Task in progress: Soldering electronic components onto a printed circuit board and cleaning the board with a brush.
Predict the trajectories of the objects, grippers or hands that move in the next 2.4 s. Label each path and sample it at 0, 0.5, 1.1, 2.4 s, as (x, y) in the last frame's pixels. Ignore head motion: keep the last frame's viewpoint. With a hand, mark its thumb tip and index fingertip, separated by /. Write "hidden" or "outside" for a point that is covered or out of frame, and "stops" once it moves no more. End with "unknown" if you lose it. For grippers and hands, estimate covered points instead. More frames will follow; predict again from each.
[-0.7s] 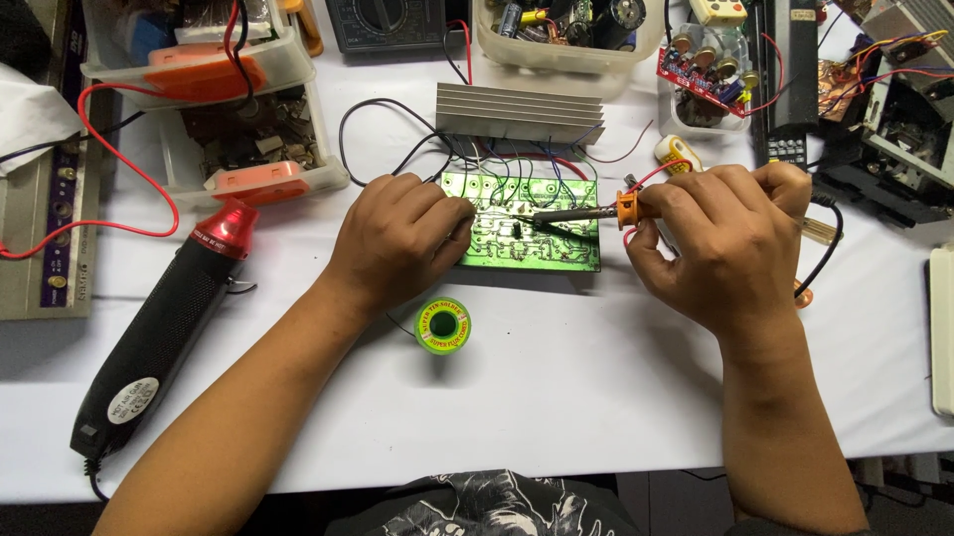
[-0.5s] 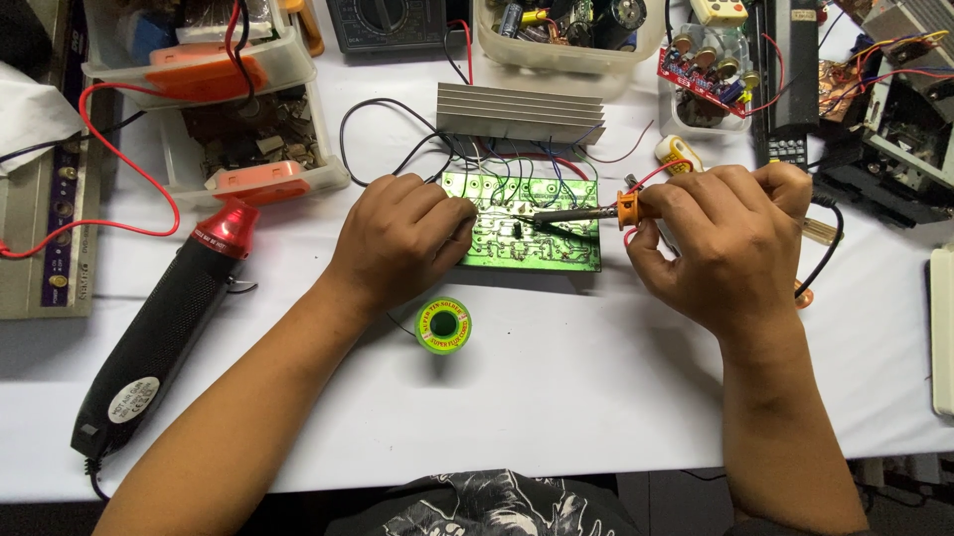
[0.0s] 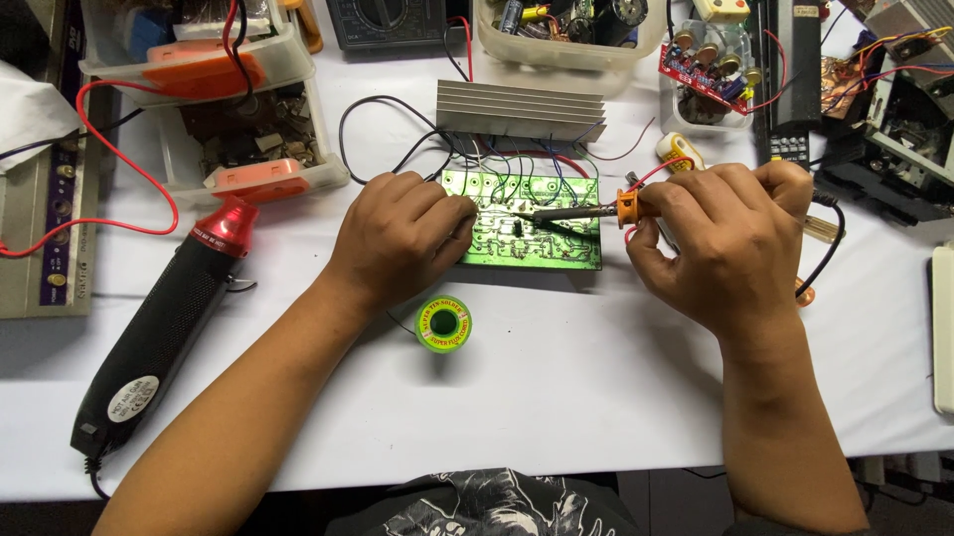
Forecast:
orange soldering iron: (629, 207) (629, 208) (629, 208) (652, 208)
right hand: (657, 203)/(652, 209) (660, 202)/(655, 212) (658, 202)/(653, 211) (682, 205)/(676, 211)

